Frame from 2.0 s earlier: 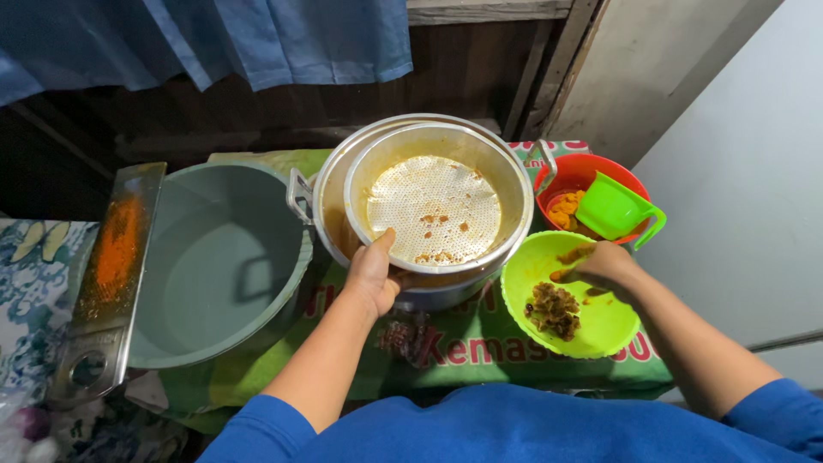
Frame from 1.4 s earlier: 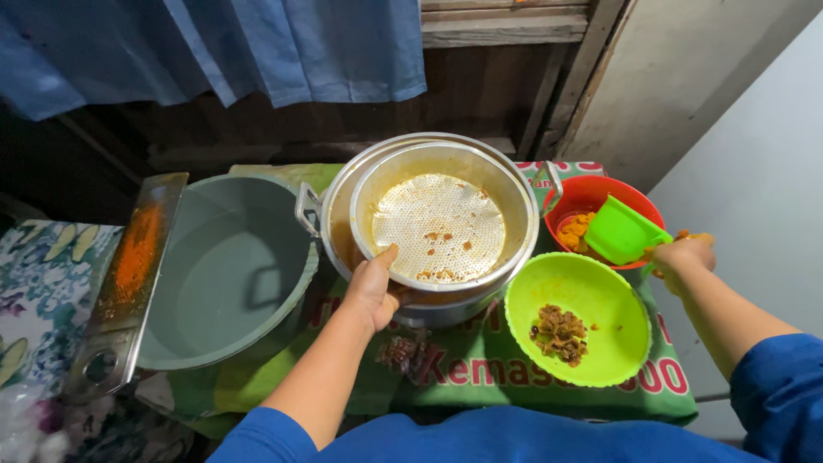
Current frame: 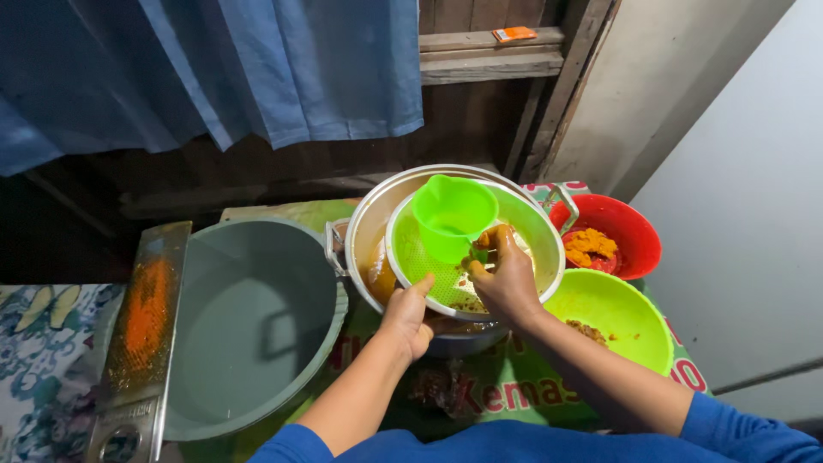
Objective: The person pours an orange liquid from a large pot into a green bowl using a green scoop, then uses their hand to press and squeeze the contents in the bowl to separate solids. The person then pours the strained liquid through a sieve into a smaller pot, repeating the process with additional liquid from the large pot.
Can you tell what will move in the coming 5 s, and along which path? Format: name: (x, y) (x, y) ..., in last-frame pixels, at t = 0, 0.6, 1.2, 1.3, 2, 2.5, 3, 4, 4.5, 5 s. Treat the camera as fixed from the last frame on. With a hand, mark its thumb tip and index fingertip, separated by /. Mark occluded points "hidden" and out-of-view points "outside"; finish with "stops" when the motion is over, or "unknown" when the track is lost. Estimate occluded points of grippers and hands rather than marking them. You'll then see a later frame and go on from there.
round metal sieve: (473, 255) (526, 231) (671, 226) (684, 224) (626, 238) (616, 230) stops
green plastic scoop with handle: (454, 220) (735, 189) (735, 189) (735, 189) (735, 189) (735, 189) (725, 201) (410, 232) (221, 270) (201, 322)
left hand: (430, 274)/(442, 275) (469, 254)/(478, 254) (574, 240)/(560, 242) (573, 245)/(556, 247) (555, 252)/(546, 259) (554, 255)/(537, 259) (554, 265)/(552, 263) (403, 245)/(410, 251) (253, 284)/(249, 300) (267, 343)/(264, 343)
right hand: (467, 257)/(484, 243) (603, 249)/(610, 256) (736, 266)/(726, 264) (744, 265)/(734, 265) (664, 254)/(662, 266) (661, 244)/(698, 239) (640, 231)/(663, 211) (431, 265)/(441, 234) (390, 276)/(398, 258) (385, 279)/(391, 263)

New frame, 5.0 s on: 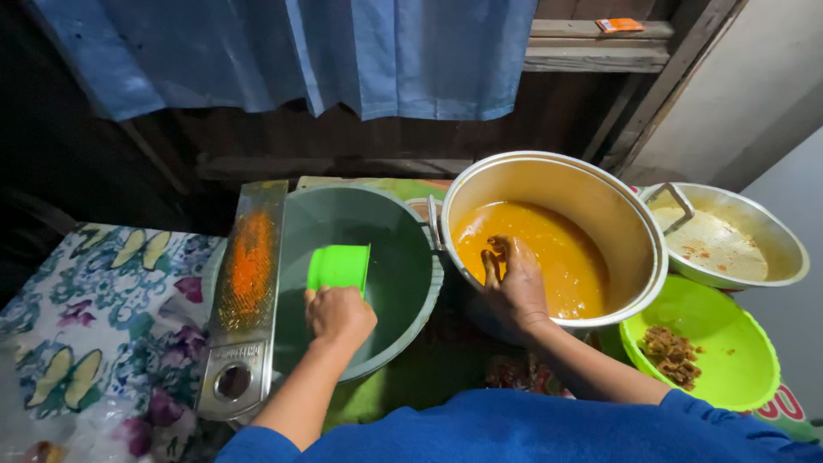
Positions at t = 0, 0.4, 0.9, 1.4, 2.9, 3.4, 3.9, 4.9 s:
green plastic scoop with handle: (339, 271) (364, 291) (372, 290) (377, 254) outside outside outside outside
left hand: (360, 304)/(355, 304) (375, 310)/(368, 314) (343, 293)/(344, 302) (336, 259)/(334, 270) (709, 291)/(683, 308) (757, 311)/(721, 314) (772, 337)/(751, 327) (678, 269)/(651, 272)
right hand: (487, 256)/(495, 242) (485, 258)/(493, 244) (486, 256)/(494, 242) (489, 251)/(497, 246) (681, 293)/(650, 284) (662, 299)/(638, 294) (697, 294)/(668, 288) (668, 306)/(659, 299)

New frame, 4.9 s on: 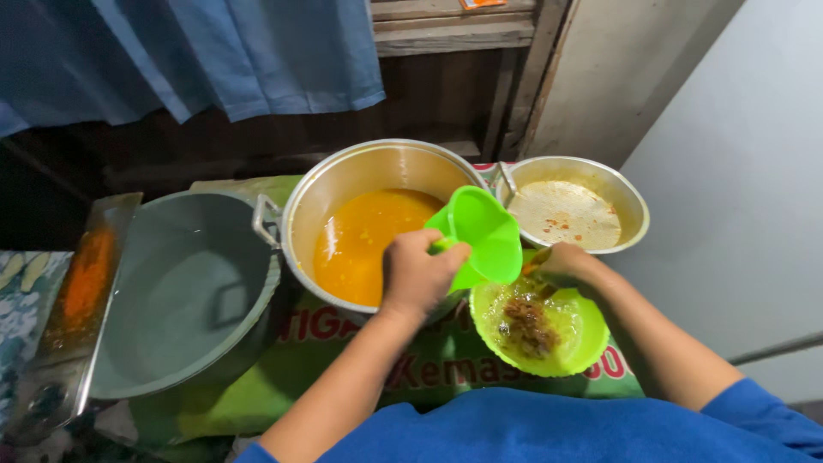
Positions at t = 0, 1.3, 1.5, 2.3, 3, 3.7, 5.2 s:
green plastic scoop with handle: (478, 237) (191, 299) (217, 308) (211, 282) (201, 220) (342, 213) (507, 230)
left hand: (465, 247)/(451, 252) (220, 322)/(216, 326) (236, 318)/(227, 326) (176, 296)/(174, 303) (153, 234)/(151, 244) (295, 213)/(292, 224) (509, 240)/(489, 245)
right hand: (524, 278)/(521, 272) (223, 292)/(227, 286) (223, 284)/(231, 280) (277, 217)/(275, 222) (330, 189)/(320, 206) (467, 184)/(448, 197) (533, 283)/(520, 280)

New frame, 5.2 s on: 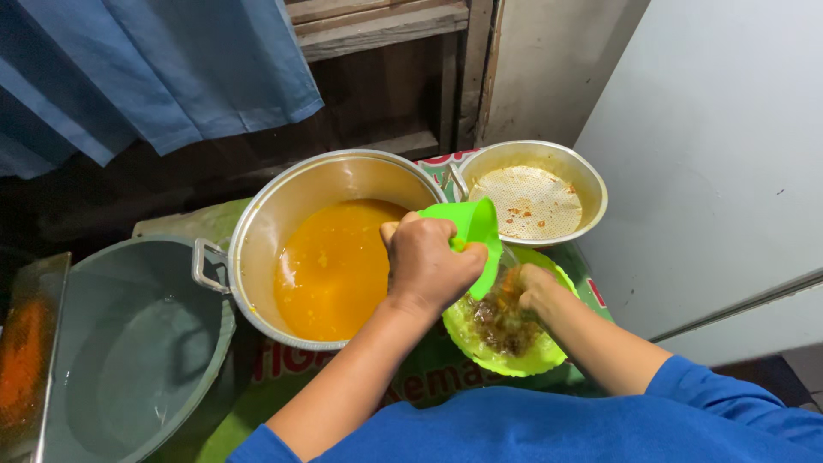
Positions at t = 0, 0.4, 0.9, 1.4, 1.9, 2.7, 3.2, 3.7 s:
green plastic scoop with handle: (468, 237) (476, 232) (492, 248) (363, 228) (229, 255) (104, 353) (165, 348) (177, 346)
left hand: (471, 247)/(452, 256) (496, 275)/(479, 274) (493, 311)/(483, 301) (320, 241)/(326, 253) (188, 284)/(201, 293) (154, 359)/(145, 372) (192, 367)/(192, 368) (144, 359)/(153, 365)
right hand: (514, 270)/(500, 269) (496, 265)/(484, 265) (483, 280)/(482, 266) (508, 291)/(513, 285) (347, 259)/(344, 231) (136, 366)/(139, 356) (138, 345)/(151, 333) (142, 305)/(157, 297)

